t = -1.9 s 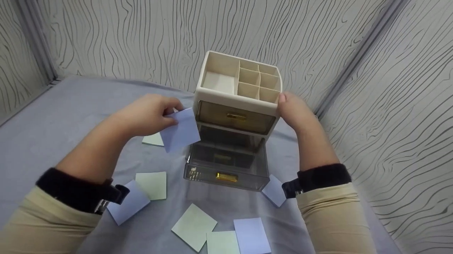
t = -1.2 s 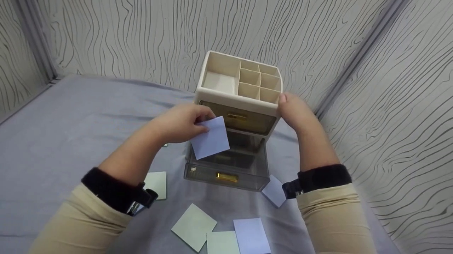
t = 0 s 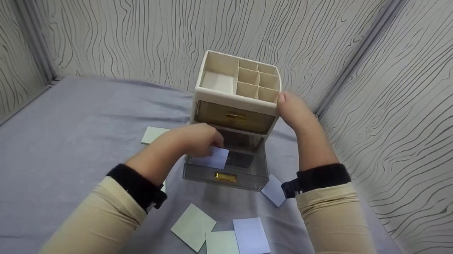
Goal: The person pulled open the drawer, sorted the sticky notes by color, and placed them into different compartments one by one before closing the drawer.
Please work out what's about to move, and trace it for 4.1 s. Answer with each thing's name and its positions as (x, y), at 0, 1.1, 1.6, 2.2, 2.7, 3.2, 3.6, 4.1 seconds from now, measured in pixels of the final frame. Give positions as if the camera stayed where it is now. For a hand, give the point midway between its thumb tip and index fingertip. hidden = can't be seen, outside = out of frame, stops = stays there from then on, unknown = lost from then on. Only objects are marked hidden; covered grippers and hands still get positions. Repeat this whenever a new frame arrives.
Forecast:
left hand: (217, 156) (215, 158) (217, 159) (217, 160) (213, 162) (205, 158) (190, 147) (164, 162)

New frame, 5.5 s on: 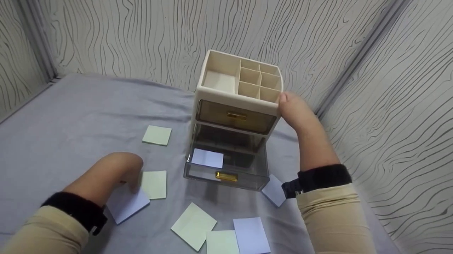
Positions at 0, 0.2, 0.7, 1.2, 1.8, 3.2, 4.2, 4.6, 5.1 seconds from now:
blue sticky note pad: (127, 201) (128, 201) (127, 200) (129, 196) (137, 177) (196, 131) (212, 153) (215, 158) (215, 158)
left hand: (140, 192) (140, 194) (140, 191) (140, 185) (150, 166) (209, 122) (230, 144) (228, 155) (224, 155)

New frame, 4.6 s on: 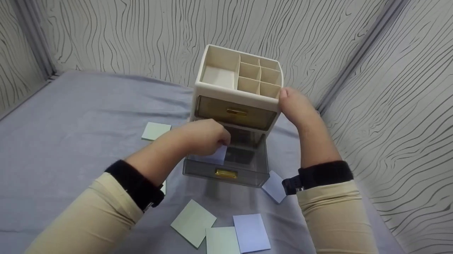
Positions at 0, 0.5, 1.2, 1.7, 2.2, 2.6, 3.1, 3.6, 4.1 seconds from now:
left hand: (228, 151) (224, 152) (221, 154) (221, 155) (228, 121) (212, 88) (207, 82) (207, 86) unknown

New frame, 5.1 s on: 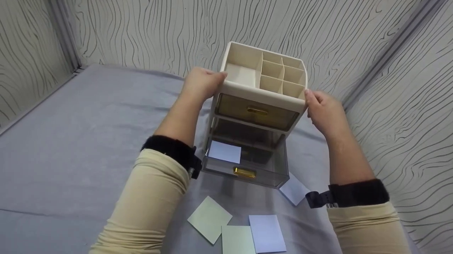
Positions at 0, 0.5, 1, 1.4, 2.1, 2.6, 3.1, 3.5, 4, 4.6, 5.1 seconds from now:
blue sticky note pad: (294, 189) (294, 189) (294, 189) (294, 189) (294, 192) (294, 192) (296, 187) (307, 175) (318, 155) (291, 136) (268, 147)
right hand: (310, 104) (306, 126) (301, 155) (300, 180) (294, 186) (297, 186) (309, 183) (319, 173) (333, 152) (306, 136) (283, 146)

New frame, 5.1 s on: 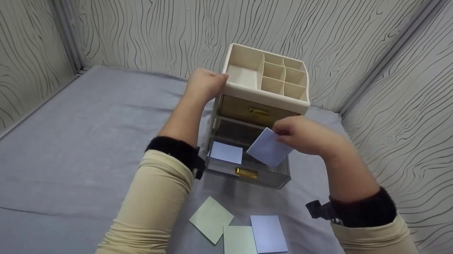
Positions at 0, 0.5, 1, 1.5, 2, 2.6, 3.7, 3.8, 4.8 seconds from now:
blue sticky note pad: (270, 147) (268, 159) (266, 160) (263, 161) stops
right hand: (284, 146) (278, 158) (273, 160) (271, 159) (268, 162) (269, 162) (279, 168) (279, 173) (266, 224)

